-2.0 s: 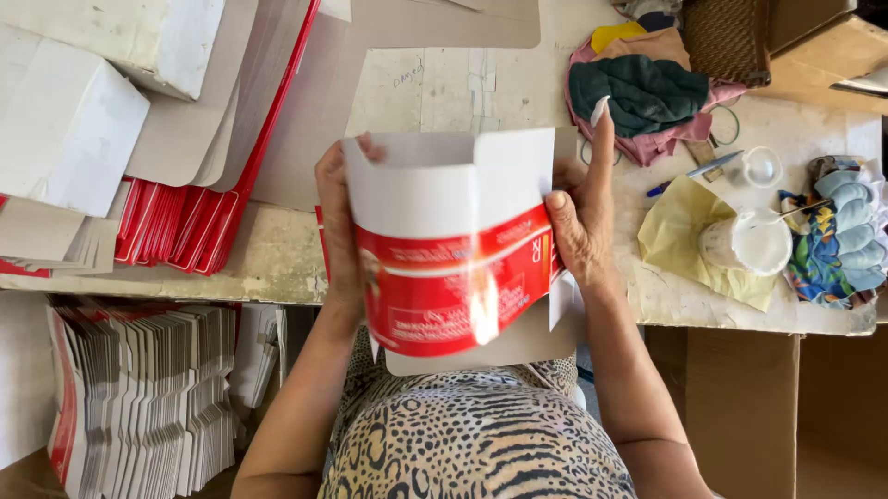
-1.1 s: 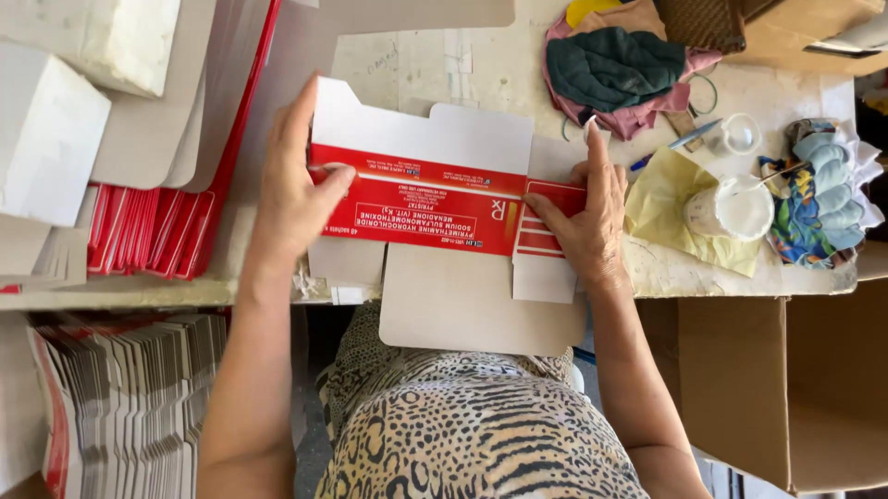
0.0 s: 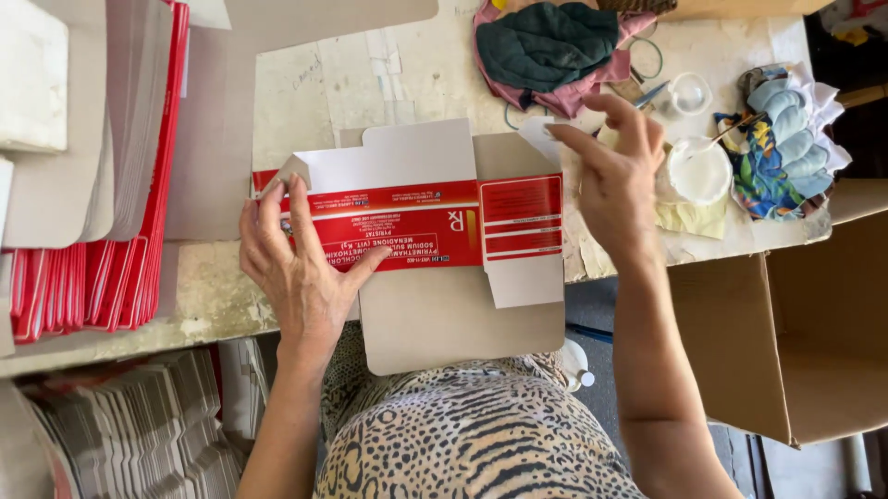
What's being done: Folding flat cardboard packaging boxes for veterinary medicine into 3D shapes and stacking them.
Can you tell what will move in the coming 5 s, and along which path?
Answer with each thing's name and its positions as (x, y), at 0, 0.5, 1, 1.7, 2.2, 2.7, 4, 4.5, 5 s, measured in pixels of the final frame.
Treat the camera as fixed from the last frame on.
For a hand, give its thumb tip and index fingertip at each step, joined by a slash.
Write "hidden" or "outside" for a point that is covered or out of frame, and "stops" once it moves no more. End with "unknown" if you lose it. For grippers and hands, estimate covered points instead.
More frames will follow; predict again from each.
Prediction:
red and white medicine carton: (427, 238) (423, 237) (409, 237) (402, 244) (414, 242) (403, 263) (395, 255) (395, 238) (384, 228)
left hand: (389, 256)/(297, 188) (386, 256)/(294, 188) (385, 251)/(306, 215) (375, 250)/(301, 231) (338, 158)/(347, 91) (409, 249)/(383, 232) (367, 208)/(352, 202) (405, 216)/(356, 139) (396, 211)/(345, 130)
right hand: (587, 157)/(553, 134) (665, 175)/(638, 159) (489, 169)/(482, 124) (332, 176)/(282, 185) (485, 187)/(587, 117) (461, 227)/(441, 118) (482, 156)/(496, 83) unknown

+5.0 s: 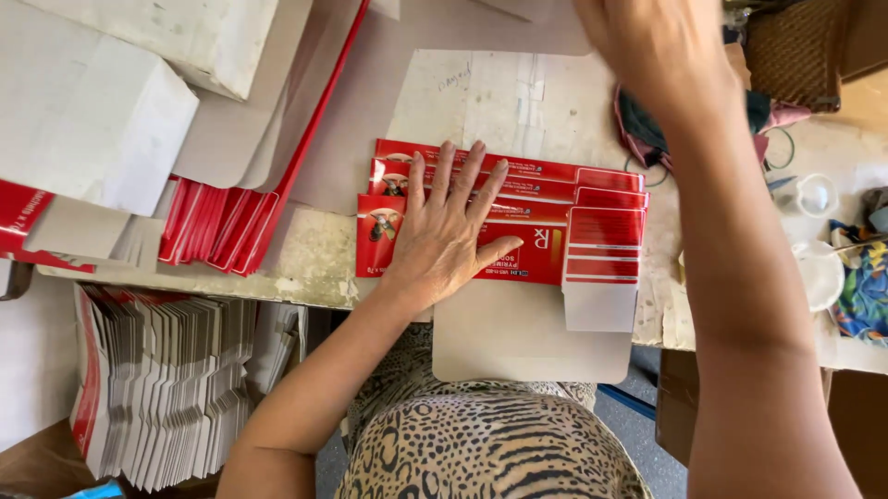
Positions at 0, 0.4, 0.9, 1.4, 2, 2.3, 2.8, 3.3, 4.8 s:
red and white medicine carton: (506, 261) (601, 352) (601, 352) hidden hidden hidden hidden hidden hidden
red and white medicine carton: hidden (503, 251) (642, 244) (572, 273) (533, 280) (500, 255) (488, 264) (483, 257) (507, 255)
left hand: (521, 247)/(502, 163) (525, 230)/(509, 148) (421, 191)/(407, 139) (394, 184)/(420, 158) (395, 183)/(402, 172) (356, 186)/(406, 151) (391, 214)/(373, 182) (486, 341)/(490, 291) (439, 231)/(408, 169)

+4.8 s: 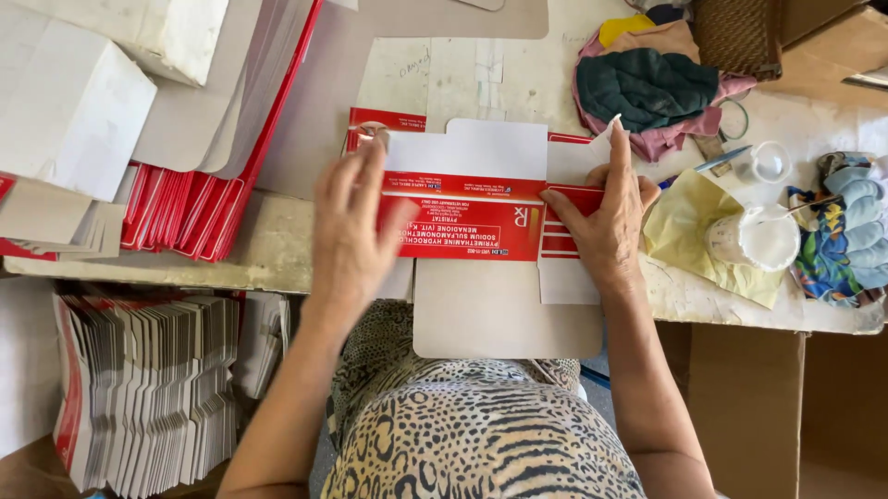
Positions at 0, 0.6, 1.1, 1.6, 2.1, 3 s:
red and white medicine carton: (479, 229) (513, 241) (510, 237) (499, 240) (495, 235) (483, 237)
left hand: (411, 209)/(374, 144) (458, 254)/(395, 167) (455, 252)/(393, 170) (452, 255)/(392, 168) (451, 245)/(385, 188) (479, 210)/(488, 124)
right hand: (544, 198)/(622, 124) (705, 233)/(751, 212) (750, 240)/(754, 250) (658, 187)/(623, 172) (626, 154)/(621, 136) (557, 205)/(641, 153)

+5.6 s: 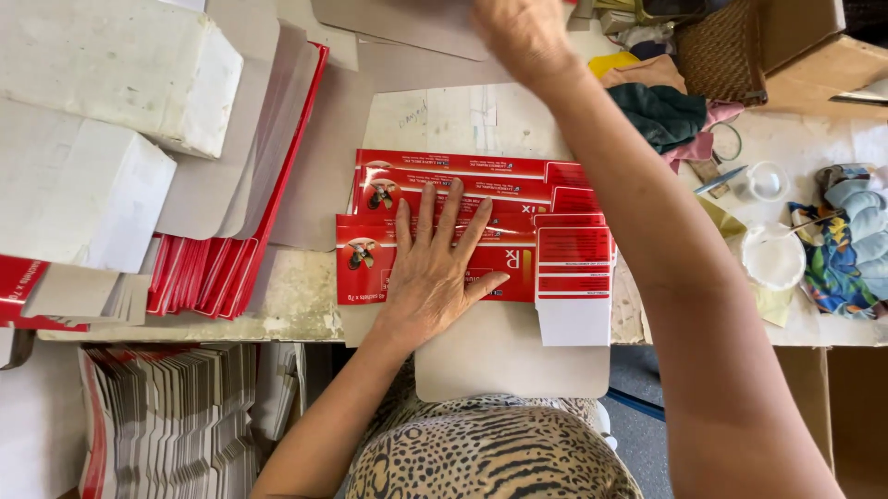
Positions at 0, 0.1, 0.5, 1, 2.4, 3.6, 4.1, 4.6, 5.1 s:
red and white medicine carton: (479, 277) (480, 276) (572, 355) stops
red and white medicine carton: (416, 25) (428, 56) (486, 211) (470, 246) (522, 271) (503, 273) (514, 270) (489, 288) (476, 268)
left hand: (506, 281)/(485, 201) (506, 279)/(485, 200) (483, 243)/(455, 193) (365, 219)/(333, 155) (373, 198)/(387, 204) (399, 189)/(395, 187) (367, 204)/(376, 184) (374, 231)/(398, 197) (383, 221)/(350, 154)

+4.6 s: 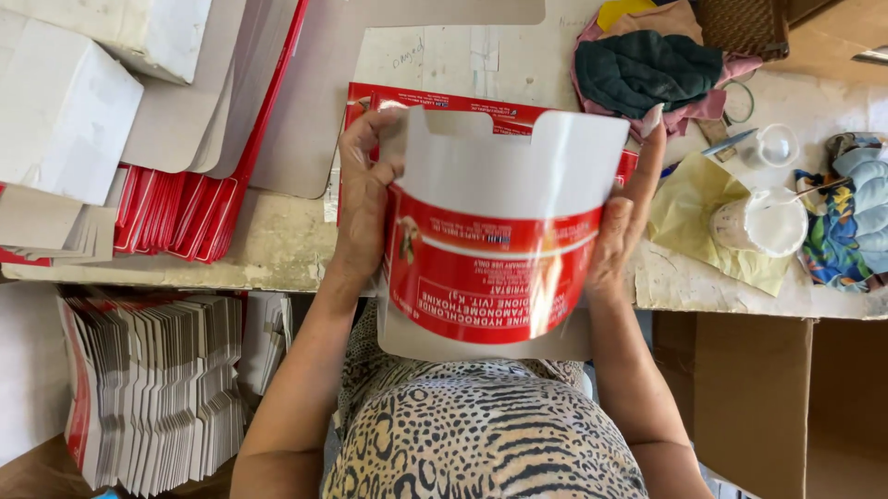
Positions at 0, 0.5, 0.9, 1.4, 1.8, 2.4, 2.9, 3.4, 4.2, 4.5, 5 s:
red and white medicine carton: (493, 243) (479, 223) (512, 227) (519, 229) (511, 229) (506, 230) (497, 232) (499, 227) (492, 252) (516, 261) (526, 265)
left hand: (373, 171)/(399, 140) (382, 166)/(349, 89) (465, 238)/(391, 145) (472, 240)/(390, 151) (464, 240)/(405, 157) (461, 244)/(400, 162) (453, 241)/(389, 166) (451, 239)/(386, 196) (509, 156)/(524, 113) (535, 274)/(510, 268) (545, 261)/(521, 263)
right hand: (586, 204)/(668, 130) (557, 188)/(642, 128) (610, 182)/(701, 111) (638, 177)/(700, 118) (776, 206)/(777, 194) (666, 179)/(656, 157) (689, 168)/(689, 168) (452, 189)/(397, 151) (557, 281)/(655, 127) (572, 246)/(598, 100) (523, 193)/(488, 73)

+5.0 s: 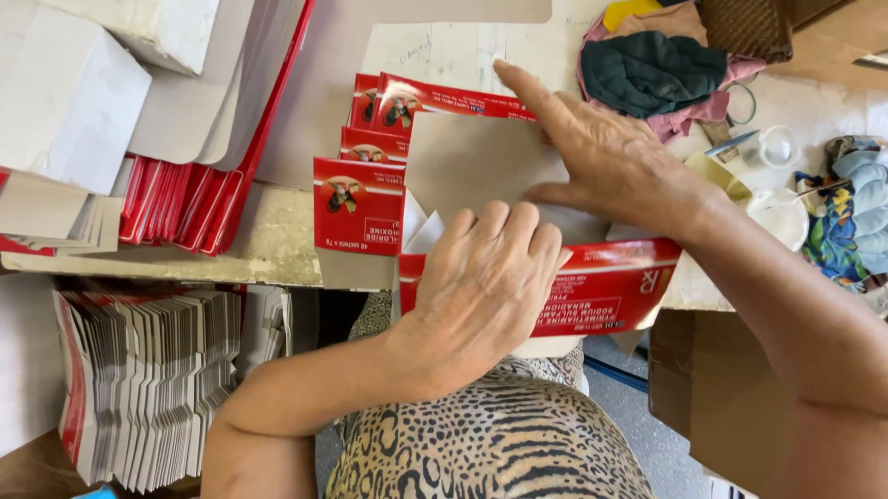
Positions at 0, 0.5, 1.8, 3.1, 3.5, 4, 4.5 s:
red and white medicine carton: (534, 263) (534, 267) (467, 207) hidden hidden hidden hidden
red and white medicine carton: hidden hidden hidden (540, 213) (514, 233) (473, 216) (477, 211)
left hand: (554, 260)/(530, 261) (546, 236)/(522, 226) (496, 214)/(480, 123) (349, 129)/(373, 96) (381, 133)/(392, 125) (350, 149)/(392, 111) (376, 160)/(315, 97)
right hand: (531, 193)/(501, 73) (612, 202)/(599, 95) unknown

